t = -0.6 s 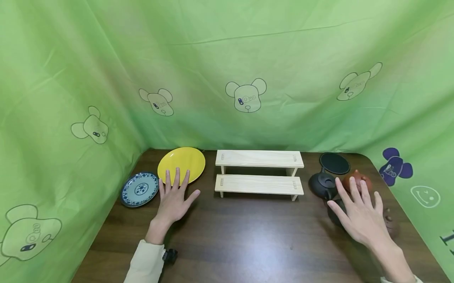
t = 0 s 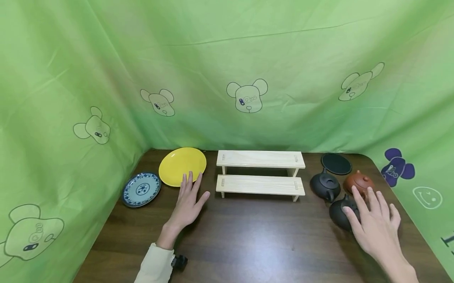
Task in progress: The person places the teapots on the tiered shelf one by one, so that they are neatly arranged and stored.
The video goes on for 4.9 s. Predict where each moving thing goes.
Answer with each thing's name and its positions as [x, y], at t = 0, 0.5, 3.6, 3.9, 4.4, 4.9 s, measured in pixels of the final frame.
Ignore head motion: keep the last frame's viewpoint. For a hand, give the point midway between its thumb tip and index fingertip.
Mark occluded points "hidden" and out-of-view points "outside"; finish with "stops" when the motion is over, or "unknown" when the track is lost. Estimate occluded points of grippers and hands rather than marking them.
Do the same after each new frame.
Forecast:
brown clay teapot: [385, 223] [385, 223] [394, 222] [396, 219] [397, 208] [373, 192]
left hand: [207, 184] [215, 181] [224, 183] stops
right hand: [357, 197] [379, 206] [400, 235] [401, 232] [401, 222] [381, 208]

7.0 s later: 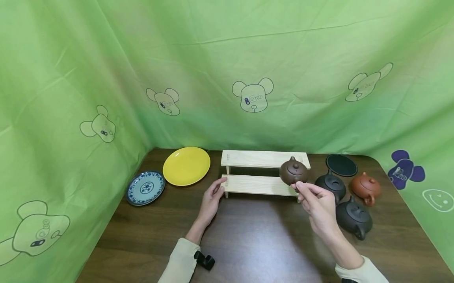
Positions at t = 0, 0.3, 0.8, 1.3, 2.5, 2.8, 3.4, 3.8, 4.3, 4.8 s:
brown clay teapot: [294, 172] [286, 168] [275, 165] [265, 162] [249, 155] [247, 154] [243, 153] stops
right hand: [299, 187] [290, 182] [280, 177] [269, 173] [250, 164] [247, 163] [243, 161] stops

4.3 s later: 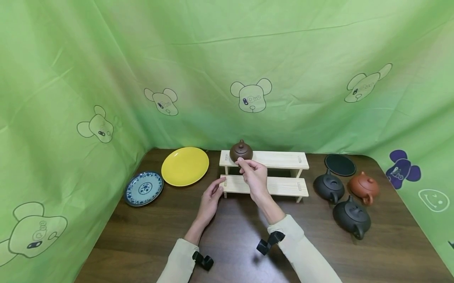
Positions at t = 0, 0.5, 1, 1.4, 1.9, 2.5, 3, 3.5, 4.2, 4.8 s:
right hand: [240, 161] [241, 161] [245, 162] [249, 162] [259, 163] [273, 163] [281, 165] [290, 171] [309, 179] [326, 184]

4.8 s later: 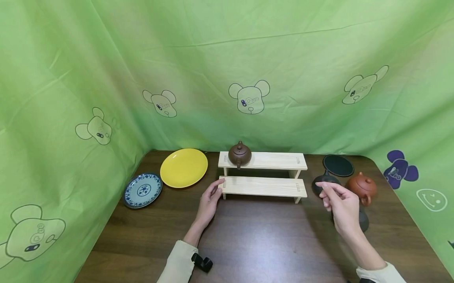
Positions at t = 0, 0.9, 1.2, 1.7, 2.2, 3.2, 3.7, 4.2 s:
right hand: [325, 185] [360, 192] [369, 193] [379, 195] [385, 199] [369, 199] stops

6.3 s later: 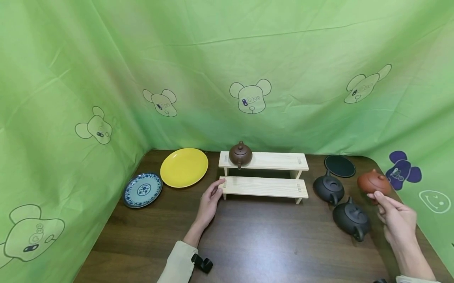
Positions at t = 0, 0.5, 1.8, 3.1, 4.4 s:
red-orange clay teapot: [374, 183] [374, 179] [341, 172] [305, 163] [288, 156]
right hand: [379, 194] [381, 191] [346, 187] [309, 176] [290, 166]

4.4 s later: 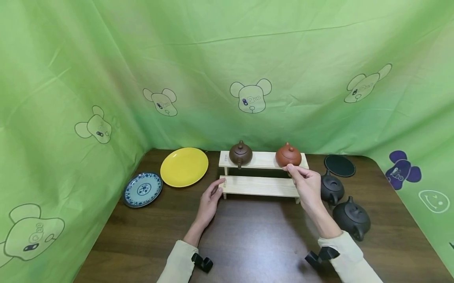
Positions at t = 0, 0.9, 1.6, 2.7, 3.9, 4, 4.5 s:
right hand: [290, 166] [290, 165] [290, 165] [291, 166] [307, 177] [309, 179] [318, 187]

